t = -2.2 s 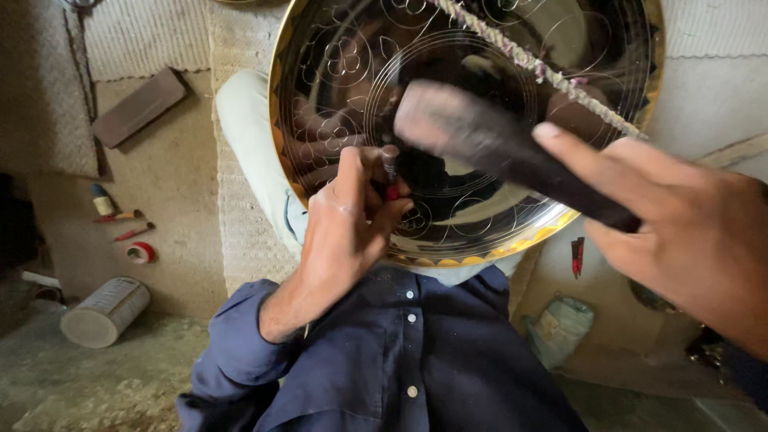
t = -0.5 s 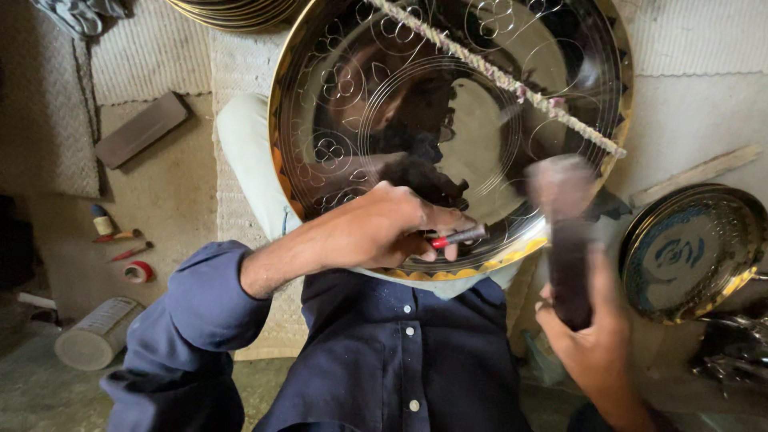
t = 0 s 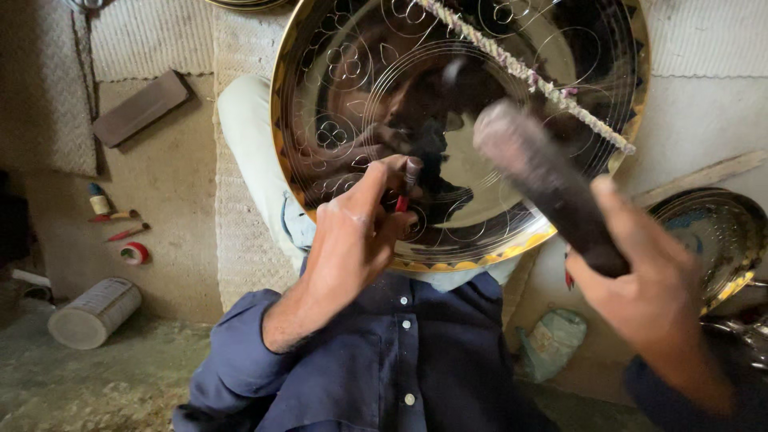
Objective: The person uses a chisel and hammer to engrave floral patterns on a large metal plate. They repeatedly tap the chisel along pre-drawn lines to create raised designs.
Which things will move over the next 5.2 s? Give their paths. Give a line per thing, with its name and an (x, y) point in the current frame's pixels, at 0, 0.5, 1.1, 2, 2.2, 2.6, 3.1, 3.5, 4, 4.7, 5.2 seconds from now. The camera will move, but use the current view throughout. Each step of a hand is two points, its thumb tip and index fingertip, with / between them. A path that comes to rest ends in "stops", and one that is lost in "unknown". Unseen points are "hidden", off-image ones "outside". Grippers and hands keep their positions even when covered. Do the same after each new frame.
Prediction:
small metal chisel with red band: (406, 190) (379, 199) (375, 198) (393, 199) (409, 200) (446, 206) (467, 246) (475, 247) (479, 262) (467, 286) (467, 284)
dark wooden mallet bar: (552, 190) (482, 172) (497, 116) (495, 171) (515, 181) (557, 186) (539, 273) (577, 306) (658, 385) (523, 309) (531, 303)
left hand: (412, 218)/(405, 160) (389, 207)/(369, 171) (396, 210)/(358, 175) (408, 216)/(381, 176) (418, 218)/(400, 182) (423, 231)/(456, 185) (433, 250)/(495, 242) (452, 261)/(507, 244) (454, 273)/(516, 255) (442, 288)/(505, 305) (449, 292)/(479, 295)
right hand: (574, 247)/(605, 177) (567, 219)/(493, 149) (590, 178)/(537, 91) (567, 223)/(511, 139) (588, 231)/(546, 134) (590, 262)/(597, 167) (537, 314)/(574, 281) (507, 288)/(562, 274) (569, 338)/(614, 343) (518, 325)/(550, 328) (516, 321)/(559, 316)

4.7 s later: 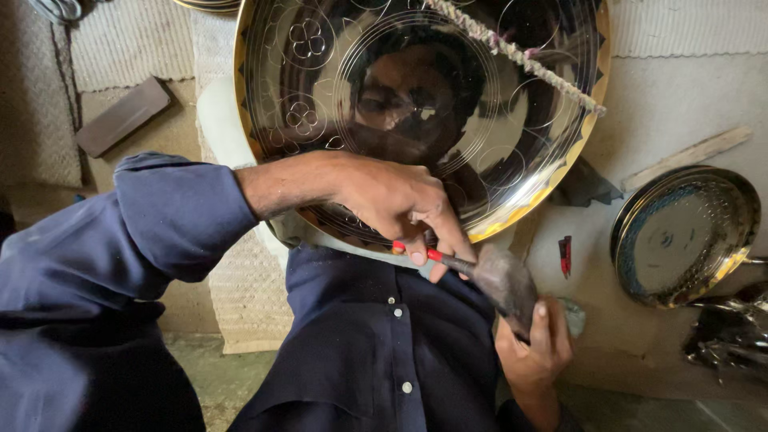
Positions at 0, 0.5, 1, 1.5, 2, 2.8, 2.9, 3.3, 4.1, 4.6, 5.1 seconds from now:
small metal chisel with red band: (444, 258) (444, 257) (455, 251) (454, 240) (422, 174) (407, 182) (412, 184) (439, 198) (412, 181) (397, 182) (434, 186)
dark wooden mallet bar: (510, 292) (518, 286) (627, 354) (595, 292) (573, 260) (535, 146) (526, 158) (555, 185) (569, 213) (675, 124) (574, 147)
left hand: (420, 263)/(483, 274) (427, 265)/(457, 266) (432, 261)/(487, 259) (430, 255)/(492, 238) (424, 203)/(444, 161) (407, 209)/(405, 154) (411, 211)/(415, 153) (418, 220)/(456, 168) (416, 205)/(416, 155) (412, 203)/(392, 154) (423, 210)/(442, 158)
right hand: (506, 309)/(537, 308) (505, 306)/(545, 295) (542, 318)/(635, 327) (530, 305)/(609, 288) (527, 295)/(592, 265) (586, 226)/(576, 131) (582, 242)/(554, 150) (582, 259)/(597, 184) (565, 261)/(606, 223) (582, 208)/(596, 180) (595, 234)/(612, 130)

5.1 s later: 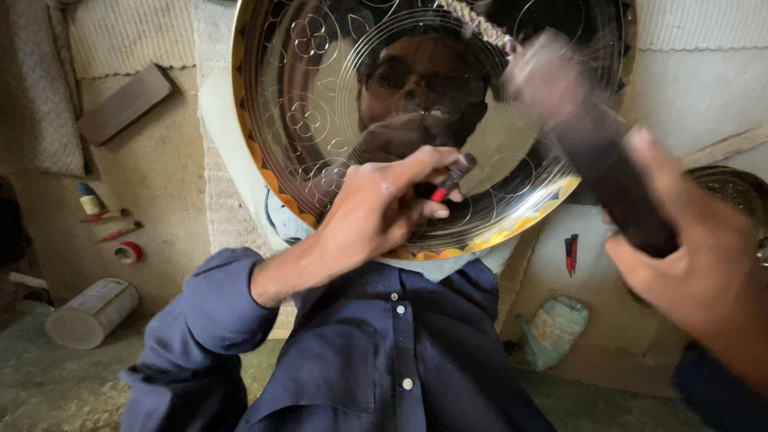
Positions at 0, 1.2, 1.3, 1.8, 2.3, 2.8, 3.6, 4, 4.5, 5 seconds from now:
small metal chisel with red band: (446, 185) (479, 226) (478, 235) (472, 255) (472, 241) (469, 217) (438, 332) (415, 418) (319, 189) (396, 137)
dark wooden mallet bar: (594, 146) (567, 265) (572, 269) (588, 328) (545, 273) (608, 265) (608, 271) (621, 246) (662, 195) (647, 249)
left hand: (433, 209)/(456, 157) (449, 234)/(514, 229) (452, 235)/(523, 233) (447, 263)/(511, 275) (438, 242)/(509, 236) (442, 228)/(503, 205) (405, 404)/outside (399, 387)/outside (361, 193)/(314, 164) (416, 157)/(384, 108)
right hand: (611, 237)/(637, 130) (528, 297)/(595, 273) (531, 295)/(598, 275) (539, 304)/(562, 314) (534, 299)/(566, 286) (553, 279)/(601, 251) (524, 248)/(593, 236) (542, 241)/(606, 224) (582, 194)/(679, 168) (547, 232)/(627, 213)

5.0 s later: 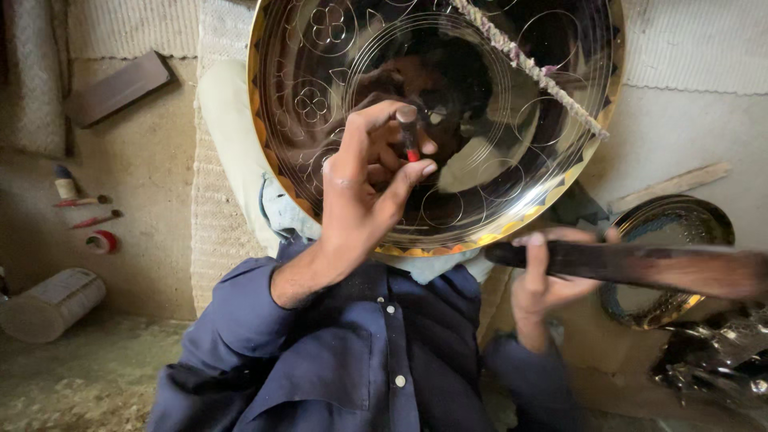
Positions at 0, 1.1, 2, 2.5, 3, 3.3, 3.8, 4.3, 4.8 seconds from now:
small metal chisel with red band: (410, 142) (411, 150) (451, 162) (461, 171) (459, 174) (461, 175) (466, 178) (444, 157) (461, 173)
dark wooden mallet bar: (630, 264) (630, 101) (597, 128) (639, 134) (697, 130) (708, 172) (618, 144) (580, 164) (705, 182)
left hand: (427, 162)/(402, 112) (424, 165)/(401, 123) (428, 175)/(458, 125) (435, 183)/(478, 132) (432, 183)/(478, 134) (434, 186)/(479, 140) (429, 195)/(484, 142) (417, 171)/(455, 130) (427, 181)/(487, 140)
right hand: (538, 244)/(613, 229) (625, 192)/(669, 128) (605, 212)/(633, 133) (599, 217)/(653, 145) (609, 214)/(650, 172) (610, 218)/(637, 201) (592, 219)/(656, 149) (590, 219)/(630, 156) (607, 226)/(644, 202)

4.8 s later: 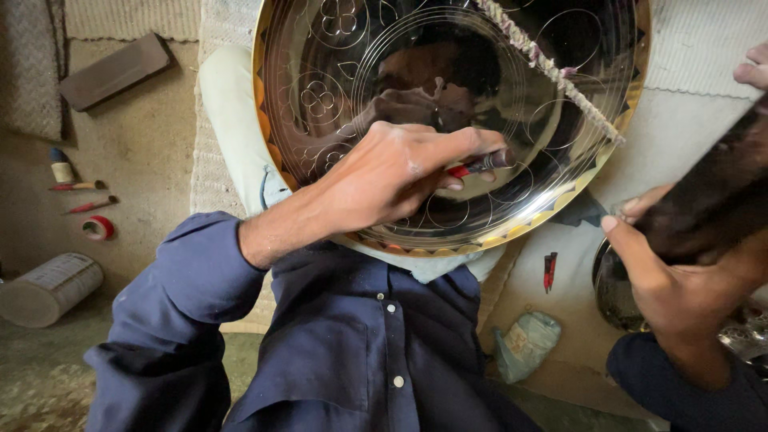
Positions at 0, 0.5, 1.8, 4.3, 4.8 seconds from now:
small metal chisel with red band: (470, 167) (431, 149) (417, 159) hidden hidden
dark wooden mallet bar: (718, 186) (617, 106) (544, 137) (505, 271) (505, 271)
left hand: (435, 173)/(500, 134) (428, 164)/(435, 122) (422, 169)/(411, 134) unknown
right hand: (614, 227)/(654, 204) (609, 202)/(635, 115) (633, 193)/(592, 99) (518, 217)/(503, 235) (516, 219)/(498, 238)

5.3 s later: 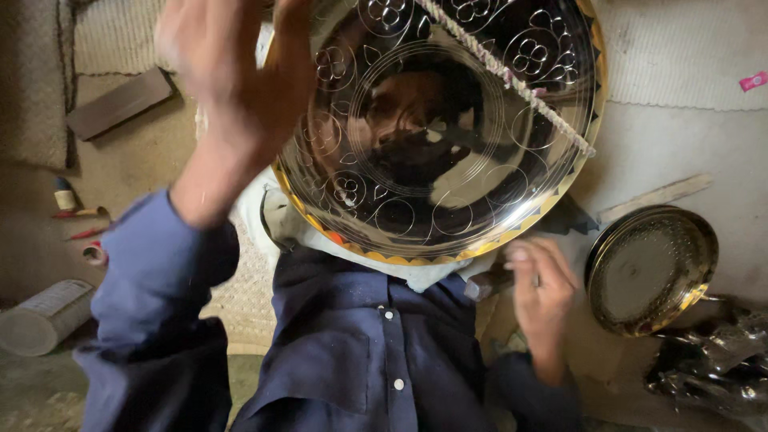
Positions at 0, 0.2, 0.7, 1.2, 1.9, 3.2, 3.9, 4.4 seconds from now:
small metal chisel with red band: hidden (381, 129) (445, 182) (459, 208) (464, 215) (414, 190) (394, 187) (399, 189)
dark wooden mallet bar: (490, 282) (490, 282) (574, 273) (697, 302) (682, 342) hidden (541, 165) (548, 140)
left hand: outside (363, 147)/(386, 106) (428, 197)/(461, 153) (439, 219)/(486, 186) (417, 212)/(500, 186) (409, 202)/(421, 157) (409, 199)/(390, 161) (410, 203)/(393, 162)
right hand: (519, 250)/(512, 245) (530, 276)/(527, 251) (535, 285)/(550, 266) (570, 297)/(613, 276) (587, 308)/(704, 307) (567, 247)/(567, 177) (577, 227)/(536, 154) (584, 226)/(549, 164)

